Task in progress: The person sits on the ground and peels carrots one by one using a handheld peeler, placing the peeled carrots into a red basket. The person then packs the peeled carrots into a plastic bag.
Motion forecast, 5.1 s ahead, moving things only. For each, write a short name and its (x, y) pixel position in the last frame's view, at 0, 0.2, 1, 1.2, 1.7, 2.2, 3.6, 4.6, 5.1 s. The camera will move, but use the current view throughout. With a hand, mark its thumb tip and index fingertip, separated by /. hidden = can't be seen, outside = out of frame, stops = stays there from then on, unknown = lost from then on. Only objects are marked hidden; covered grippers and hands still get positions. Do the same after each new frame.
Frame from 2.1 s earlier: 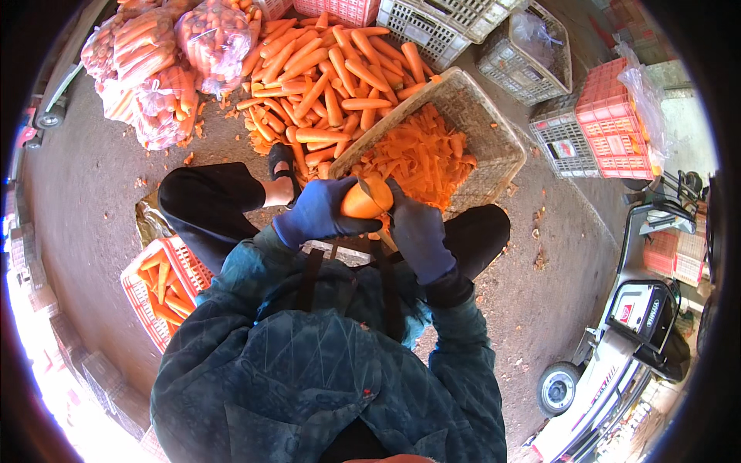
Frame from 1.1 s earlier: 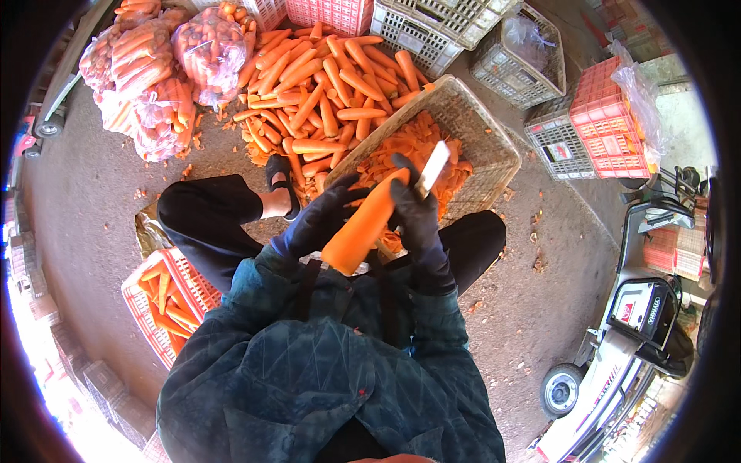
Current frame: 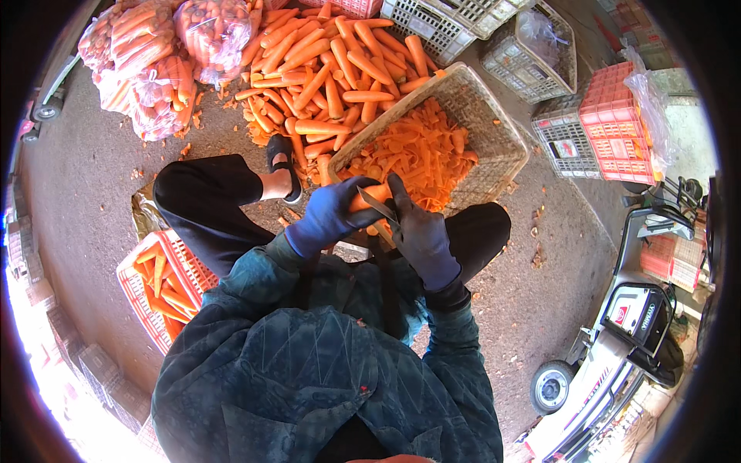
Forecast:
thick carrot: (366, 198) (364, 199) (360, 217) (370, 213) (370, 188) (362, 173) (348, 182) (345, 218) (330, 173)
metal peeler knife: (382, 210) (382, 211) (433, 191) (404, 178) (419, 186) (435, 215) (400, 184) (420, 111) (381, 194)
left hand: (381, 217)/(373, 186) (374, 216)/(369, 185) (380, 231)/(374, 196) (395, 241)/(406, 218) (369, 162)/(371, 150) (346, 139)/(376, 140) (327, 148)/(364, 152) (328, 176)/(363, 176) (309, 140)/(346, 137)
right hand: (392, 223)/(399, 173) (394, 225)/(398, 177) (423, 212)/(428, 195) (378, 229)/(376, 203) (407, 194)/(401, 174) (403, 216)/(396, 203) (368, 194)/(363, 187) (411, 112)/(411, 117) (351, 201)/(346, 192)

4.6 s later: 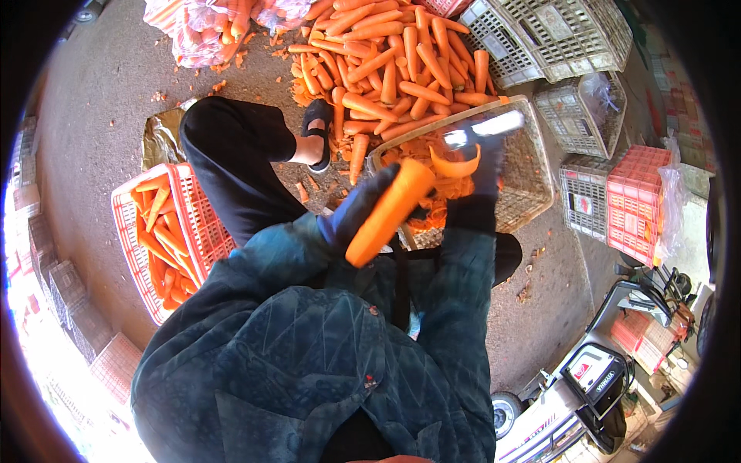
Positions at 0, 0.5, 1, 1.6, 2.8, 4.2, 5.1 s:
thick carrot: (390, 213) (387, 163) (392, 213) (394, 164) (383, 158) (374, 164) (373, 168)
metal peeler knife: (480, 131) (434, 201) (501, 140) (438, 196) (435, 212) (416, 187) (415, 207)
left hand: (390, 167)/(417, 176) (378, 124)/(412, 132) (386, 173)/(420, 180) (385, 124)/(418, 137) (365, 124)/(398, 124) (361, 123)/(397, 131) (361, 130)/(394, 136)
right hand: (472, 129)/(469, 133) (403, 199)/(400, 188) (489, 130)/(484, 135) (411, 190)/(407, 184) (417, 198)/(410, 191) (385, 185)/(385, 177) (389, 201)/(385, 194)

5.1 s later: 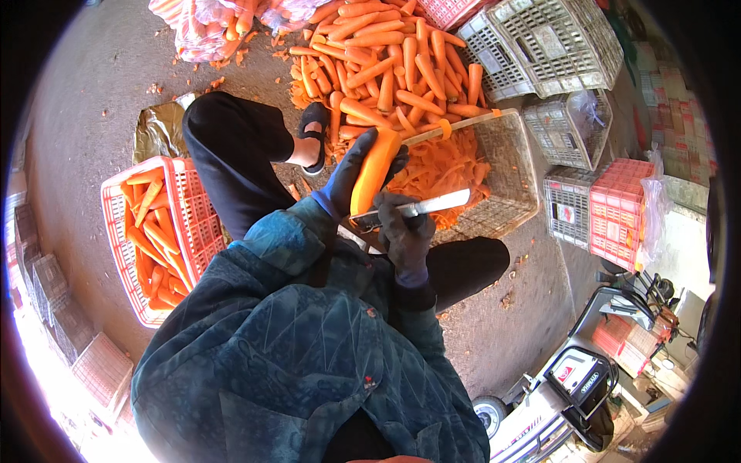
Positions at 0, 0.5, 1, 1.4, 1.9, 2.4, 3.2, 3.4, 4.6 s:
thick carrot: (375, 170) (379, 219) (370, 193) (375, 200) (357, 199) (358, 208) (237, 196) (155, 237) hidden
metal peeler knife: (417, 208) (487, 159) (469, 175) (466, 157) (477, 168) (395, 200) (464, 183) (472, 181) (457, 189)
left hand: (366, 134)/(396, 141) (389, 167)/(423, 184) (374, 147)/(411, 164) (375, 156)/(412, 170) (353, 152)/(398, 166) (355, 160)/(389, 170) (196, 170)/(238, 151) (124, 228)/(143, 210) (353, 66)/(346, 59)
right hand: (393, 202)/(389, 195) (485, 146)/(481, 151) (460, 165)/(448, 154) (460, 155)/(459, 143) (460, 173)/(451, 170) (417, 198)/(420, 164) (466, 185)/(472, 173) (462, 175)/(466, 168) (445, 184)/(448, 177)

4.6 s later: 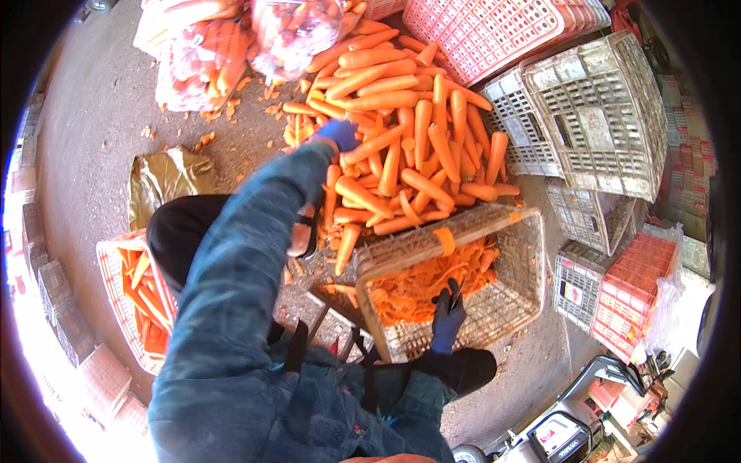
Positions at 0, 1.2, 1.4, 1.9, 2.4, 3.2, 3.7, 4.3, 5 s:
metal peeler knife: (455, 294) (482, 331) (482, 315) (466, 301) (469, 305) (480, 328) (474, 326) (469, 323) (463, 317)
long slender carrot: (373, 146) (432, 345) (430, 346) (417, 336) (409, 342) (421, 358) (416, 352) (413, 348) (408, 346)
left hand: (354, 136)/(348, 124) (389, 210)/(389, 180) (353, 144)/(339, 130) (357, 134)/(347, 127) (412, 150)/(406, 129) (431, 176)/(432, 158) (450, 168)/(451, 159) (412, 77)/(403, 57) (405, 77)/(392, 59)
right hand: (443, 289)/(449, 278) (476, 337)/(460, 310) (473, 325)/(455, 302) (465, 313)/(447, 293) (462, 314)/(445, 293) (462, 332)/(461, 316) (463, 330)/(453, 310) (458, 320)/(445, 302) (455, 316)/(440, 297)

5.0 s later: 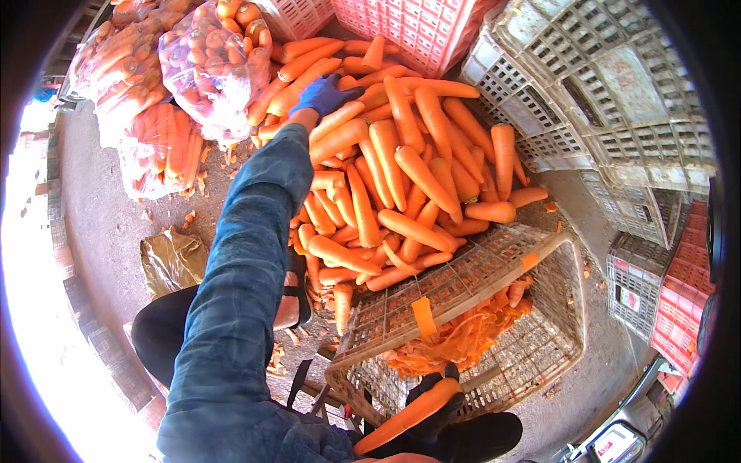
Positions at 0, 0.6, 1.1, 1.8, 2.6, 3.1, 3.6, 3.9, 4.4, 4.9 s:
metal peeler knife: (478, 380) (477, 380) (478, 376) (472, 377) (474, 376) (479, 387) (492, 430) (513, 449) (517, 457) (524, 444)
long slender carrot: (410, 416) (409, 413) (413, 409) (406, 407) (411, 407) (410, 420) (414, 458) (439, 460) outside (458, 456)
large unpeeled carrot: hidden (357, 122) (357, 110) (336, 191) stops
left hand: (359, 93)/(341, 75) (363, 221)/(361, 186) (364, 123)/(351, 104) (334, 158)/(336, 134) (389, 58)/(375, 46) (433, 225)/(445, 182) (390, 369)/(415, 358) (407, 292)/(422, 284) (457, 328)/(446, 284) (496, 396)/(509, 368)
right hand: (466, 381)/(453, 355) (463, 393)/(449, 363) (464, 388)/(450, 361) (461, 389)/(448, 361) (463, 384)/(450, 358) (462, 409)/(447, 375) (470, 448)/(467, 412) (495, 460)/(496, 423) outside/(501, 435) (513, 450)/(512, 418)

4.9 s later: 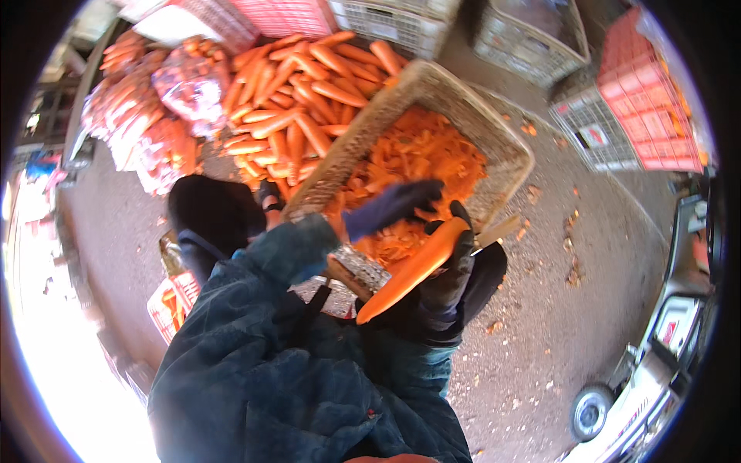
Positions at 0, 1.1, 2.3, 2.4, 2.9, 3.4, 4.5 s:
metal peeler knife: (492, 235) (381, 265) (351, 260) (361, 254) (392, 262) (425, 271) (364, 174)
long slender carrot: (415, 269) (313, 265) (319, 256) (322, 261) (349, 318) (329, 246) (321, 263)
left hand: (424, 192)/(435, 177) (301, 275)/(316, 239) (325, 281)/(321, 249) (327, 295)/(330, 266) (356, 335)/(366, 332) (307, 205)/(343, 195) (310, 222)/(342, 229)
right hand: (473, 236)/(453, 207) (342, 281)/(360, 241) (354, 277)/(360, 246) (362, 261)/(373, 236) (402, 275)/(397, 255) (404, 253)/(410, 238) (355, 184)/(360, 181)

